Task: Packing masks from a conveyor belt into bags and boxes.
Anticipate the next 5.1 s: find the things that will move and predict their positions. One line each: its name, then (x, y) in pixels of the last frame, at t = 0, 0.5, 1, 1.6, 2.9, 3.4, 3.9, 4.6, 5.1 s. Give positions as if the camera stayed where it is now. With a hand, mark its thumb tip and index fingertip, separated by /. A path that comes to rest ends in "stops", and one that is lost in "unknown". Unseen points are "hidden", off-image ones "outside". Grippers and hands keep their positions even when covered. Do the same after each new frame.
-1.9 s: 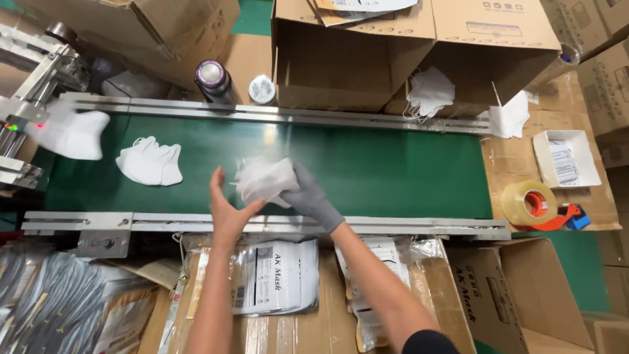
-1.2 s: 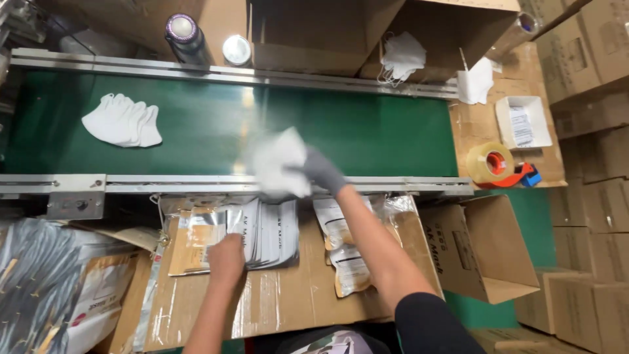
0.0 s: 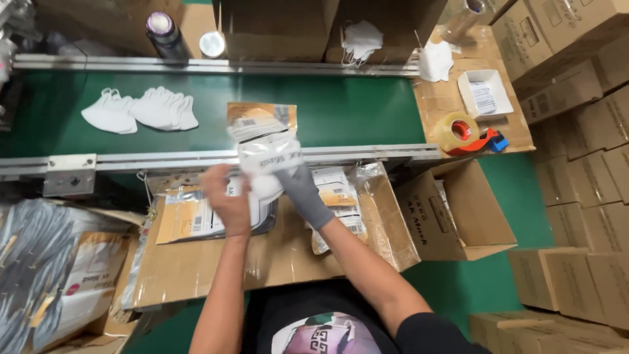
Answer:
AK Mask plastic bag: (263, 140) (269, 175) (279, 199) (302, 193) (322, 200) stops
stack of white masks: (164, 109) (164, 109) (164, 109) (164, 109) (225, 100) (218, 76) (254, 83) (277, 115) (282, 127)
left hand: (247, 174)/(236, 168) (268, 179)/(255, 174) (260, 172)/(259, 175) (263, 162)/(264, 171) (266, 145)/(262, 148) (252, 121)/(252, 121) (182, 121)/(153, 106) (248, 141)/(224, 130) (243, 139)/(227, 129)
right hand: (273, 174)/(273, 165) (279, 187)/(275, 168) (278, 190)/(285, 187) (314, 213)/(314, 198) (233, 113)/(248, 107) (242, 102)/(241, 99) (280, 107)/(279, 105) (301, 139)/(302, 130) (301, 139)/(303, 130)

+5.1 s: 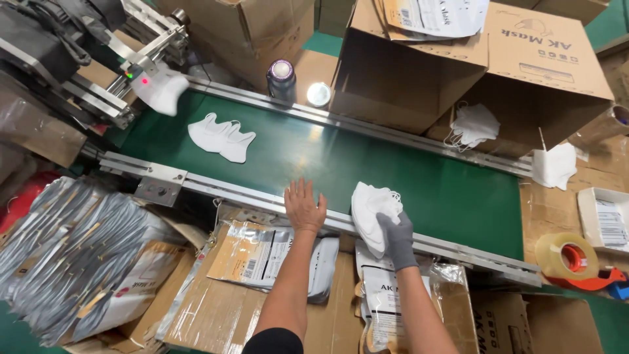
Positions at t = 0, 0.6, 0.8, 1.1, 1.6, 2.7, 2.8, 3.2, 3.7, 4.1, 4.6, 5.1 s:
stack of white masks: (374, 215) (377, 216) (377, 216) (375, 215) (397, 198) (317, 182) (313, 182) (386, 135) (314, 238) (313, 262) (337, 302) hidden
AK Mask plastic bag: (260, 258) (260, 258) (260, 258) (260, 258) (260, 258) (260, 258) (260, 258) (265, 257) (259, 263) (266, 261) (315, 232) (340, 290)
left hand: (321, 196)/(308, 181) (319, 196)/(308, 180) (320, 197)/(309, 182) (320, 197)/(310, 182) (287, 159)/(268, 151) (308, 210)/(293, 168) (309, 211)/(300, 174) (284, 257)/(281, 256) (290, 263)/(287, 260) (292, 253)/(291, 252) (324, 248)/(324, 235) (340, 264)/(339, 251)
right hand: (379, 215)/(383, 204) (379, 213)/(383, 203) (380, 214)/(384, 205) (380, 215)/(385, 205) (400, 210)/(401, 201) (313, 206)/(323, 179) (312, 204)/(320, 175) (345, 177)/(346, 161) (321, 244)/(318, 238) (316, 253)/(324, 238) (339, 245)/(342, 225) (342, 264)/(345, 253)

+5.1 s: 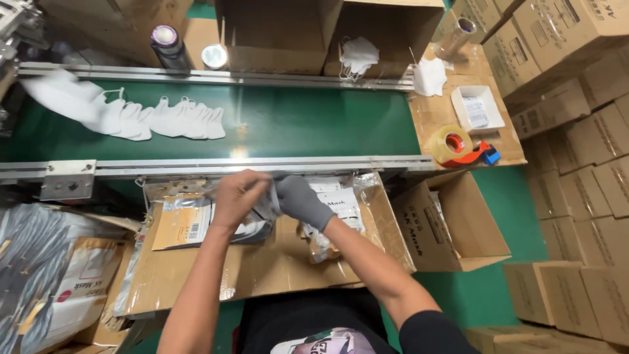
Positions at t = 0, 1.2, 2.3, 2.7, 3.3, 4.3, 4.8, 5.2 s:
AK Mask plastic bag: (263, 200) (337, 180) hidden hidden hidden hidden hidden hidden
pile of filled mask bags: (330, 218) (330, 218) (415, 199) (430, 230) (436, 224) (406, 227) (448, 203) (448, 203)
left hand: (262, 183)/(258, 174) (327, 211)/(311, 182) (278, 212)/(278, 209) (302, 247)/(304, 245) (415, 214)/(432, 212) (382, 237)/(384, 229) (426, 172)/(427, 168) (272, 169)/(272, 164)
right hand: (270, 192)/(271, 183) (338, 189)/(347, 178) (435, 213)/(447, 198) (428, 222)/(440, 214) (429, 233)/(440, 221) (400, 237)/(398, 237) (456, 303)/(456, 300) (451, 322)/(450, 315)

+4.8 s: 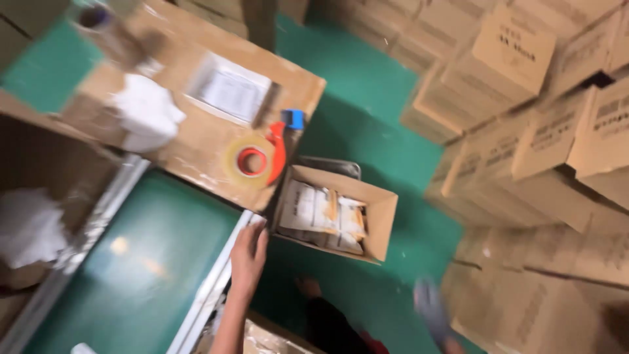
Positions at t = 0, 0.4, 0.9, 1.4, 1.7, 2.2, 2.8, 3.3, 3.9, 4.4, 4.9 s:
left hand: (265, 235)/(263, 225) outside outside outside outside outside outside outside outside outside outside
right hand: (404, 261)/(402, 253) (415, 282)/(410, 273) (444, 298)/(436, 288) (406, 231)/(399, 226) (306, 194)/(302, 191) (284, 256)/(282, 238) (83, 330)/(106, 302) (90, 343)/(86, 325) (123, 308)/(109, 289) outside outside

